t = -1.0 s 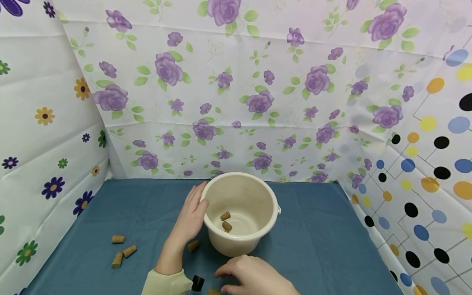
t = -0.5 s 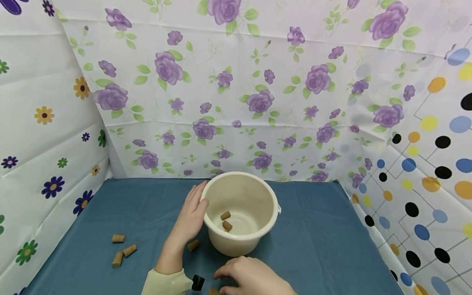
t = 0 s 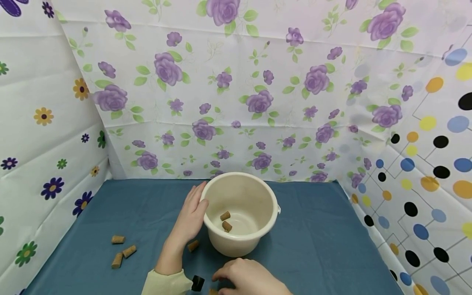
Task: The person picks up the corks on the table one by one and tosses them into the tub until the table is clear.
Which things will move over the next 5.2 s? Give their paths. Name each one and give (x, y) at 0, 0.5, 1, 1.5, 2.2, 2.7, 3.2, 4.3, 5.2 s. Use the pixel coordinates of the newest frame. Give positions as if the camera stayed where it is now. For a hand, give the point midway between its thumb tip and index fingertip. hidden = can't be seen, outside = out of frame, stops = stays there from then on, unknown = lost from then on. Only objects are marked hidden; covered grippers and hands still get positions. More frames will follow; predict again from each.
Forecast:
brown cork: (213, 292) (213, 292) (213, 292) (213, 292) (213, 291) (214, 290) (216, 288) (240, 266) (251, 254)
right hand: (213, 283) (213, 285) (208, 291) (207, 291) (210, 287) (210, 288) (213, 285) (233, 261) (244, 248)

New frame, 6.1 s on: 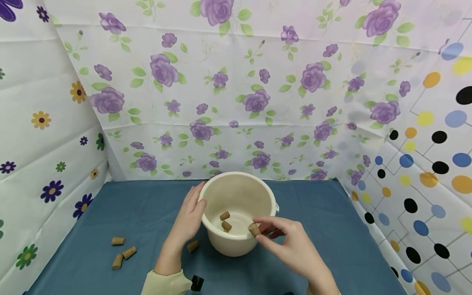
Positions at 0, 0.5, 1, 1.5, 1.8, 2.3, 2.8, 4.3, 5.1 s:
brown cork: (254, 230) (253, 210) (255, 207) (252, 206) (251, 206) (237, 214) stops
right hand: (250, 225) (249, 207) (250, 204) (247, 204) (245, 204) (247, 203) (249, 202) (265, 189) (266, 189)

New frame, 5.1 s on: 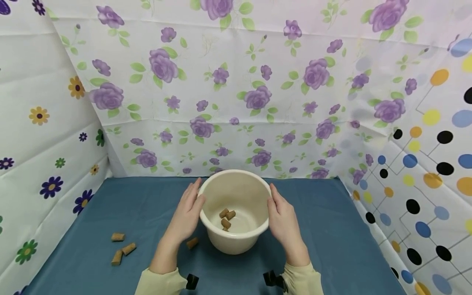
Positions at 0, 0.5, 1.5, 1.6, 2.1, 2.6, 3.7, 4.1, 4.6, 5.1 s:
brown cork: (192, 243) (192, 243) (192, 243) (192, 243) (192, 243) (193, 242) (188, 236) (181, 213) (187, 197) (206, 198)
left hand: (200, 184) (185, 194) (184, 237) (185, 238) (190, 242) (192, 243) (189, 237) (180, 211) (185, 197) (205, 198)

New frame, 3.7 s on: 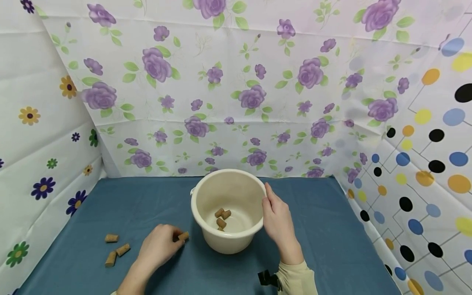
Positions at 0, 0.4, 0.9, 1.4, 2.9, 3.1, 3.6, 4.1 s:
brown cork: (183, 236) (175, 213) (181, 197) (200, 198) (219, 226) stops
left hand: (184, 237) (175, 212) (179, 197) (199, 198) (217, 201) (218, 201) (215, 202) (189, 211)

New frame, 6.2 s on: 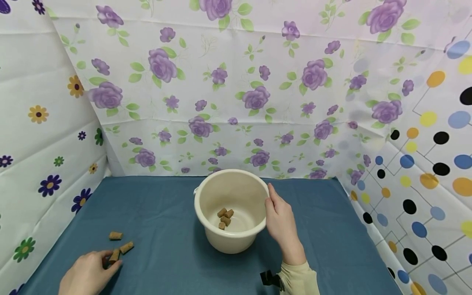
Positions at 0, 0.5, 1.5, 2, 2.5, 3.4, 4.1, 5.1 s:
brown cork: (114, 256) (115, 255) hidden hidden (113, 256) (129, 245) (141, 240) (163, 229)

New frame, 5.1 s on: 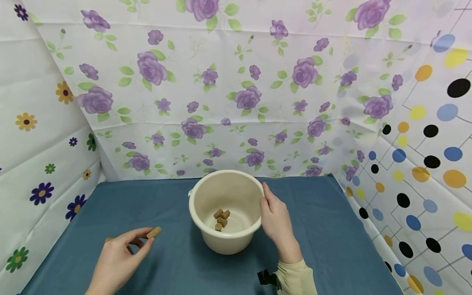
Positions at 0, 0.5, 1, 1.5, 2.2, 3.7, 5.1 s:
brown cork: (154, 233) (167, 224) (175, 217) (183, 212) (192, 209) (207, 209) hidden
left hand: (155, 232) (167, 223) (174, 217) (182, 212) (190, 209) (204, 208) (207, 210)

